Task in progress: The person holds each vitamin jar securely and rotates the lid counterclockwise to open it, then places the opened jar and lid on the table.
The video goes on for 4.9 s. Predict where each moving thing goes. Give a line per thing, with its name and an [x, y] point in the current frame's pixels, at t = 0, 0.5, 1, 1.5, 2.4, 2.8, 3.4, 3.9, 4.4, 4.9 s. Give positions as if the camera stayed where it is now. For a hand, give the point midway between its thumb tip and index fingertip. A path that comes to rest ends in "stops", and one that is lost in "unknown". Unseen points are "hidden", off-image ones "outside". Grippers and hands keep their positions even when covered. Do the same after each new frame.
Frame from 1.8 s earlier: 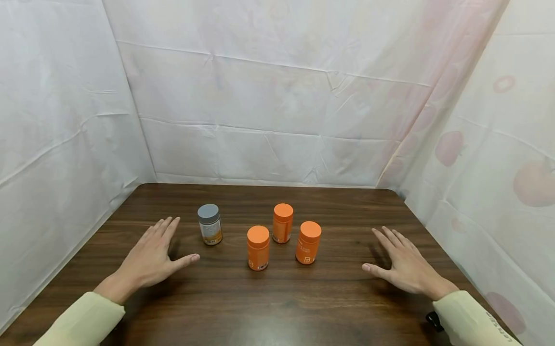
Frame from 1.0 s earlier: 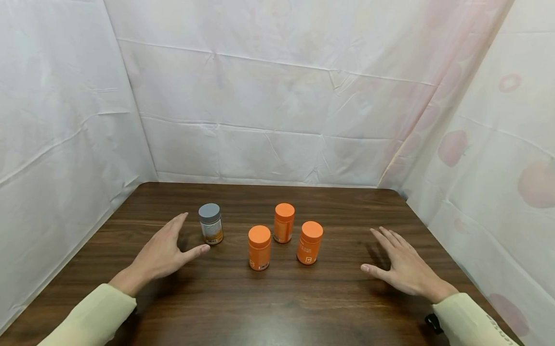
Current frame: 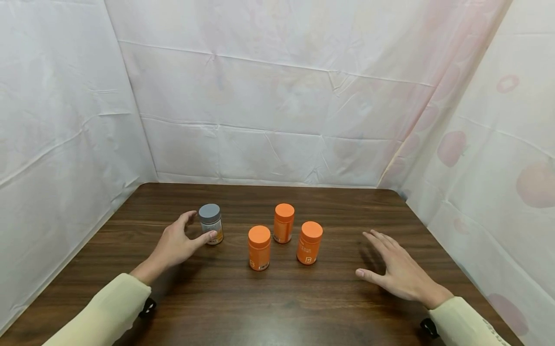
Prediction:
gray vitamin jar: [212, 229] [212, 229] [212, 229] [212, 229] [212, 230] [213, 233] [214, 238] [216, 244] [219, 253] [221, 260]
gray lid with orange interior: [209, 212] [209, 212] [209, 212] [209, 213] [209, 213] [210, 215] [211, 220] [215, 225] [219, 232] [221, 238]
left hand: [200, 223] [204, 221] [207, 220] [208, 220] [212, 223] [213, 226] [214, 229] [218, 236] [221, 245] [223, 251]
right hand: [361, 253] [359, 255] [356, 256] [352, 260] [346, 264] [344, 264] [341, 266] [340, 267] [339, 270] [335, 271]

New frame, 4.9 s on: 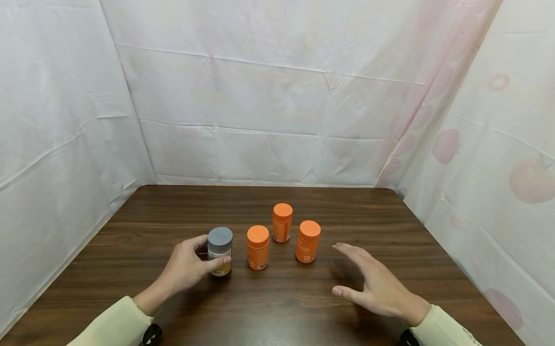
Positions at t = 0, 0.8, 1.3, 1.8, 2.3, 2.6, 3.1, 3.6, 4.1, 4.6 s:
gray vitamin jar: [220, 259] [227, 268] [230, 273] [239, 276] [246, 279] [249, 281] [255, 282] [260, 283] [264, 283] [269, 283]
gray lid with orange interior: [220, 238] [228, 245] [234, 250] [243, 253] [252, 256] [256, 258] [264, 262] [270, 263] [275, 267] [281, 272]
left hand: [222, 251] [231, 261] [237, 265] [245, 269] [253, 272] [256, 274] [263, 279] [270, 281] [274, 287] [277, 291]
right hand: [333, 269] [330, 272] [326, 271] [323, 272] [318, 273] [316, 273] [312, 273] [307, 273] [303, 278] [296, 279]

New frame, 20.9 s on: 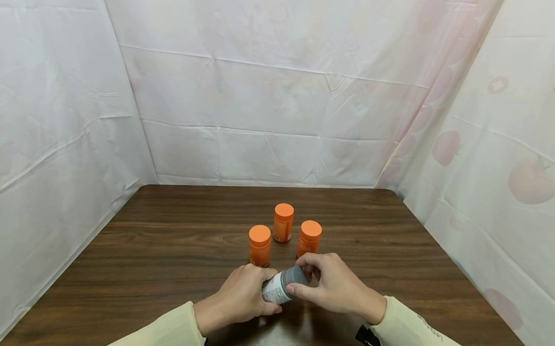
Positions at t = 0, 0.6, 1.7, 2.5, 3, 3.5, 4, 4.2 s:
gray vitamin jar: [276, 288] [274, 287] [274, 286] [273, 285] [270, 285] [265, 281] [260, 276] [259, 275]
gray lid with orange interior: [296, 279] [299, 278] [308, 279] [313, 276] [317, 273] [325, 269] [335, 258] [338, 254]
left hand: [280, 303] [278, 302] [277, 302] [275, 300] [272, 300] [268, 298] [264, 291] [262, 287]
right hand: [289, 283] [292, 285] [304, 284] [311, 280] [315, 278] [327, 273] [337, 263] [340, 260]

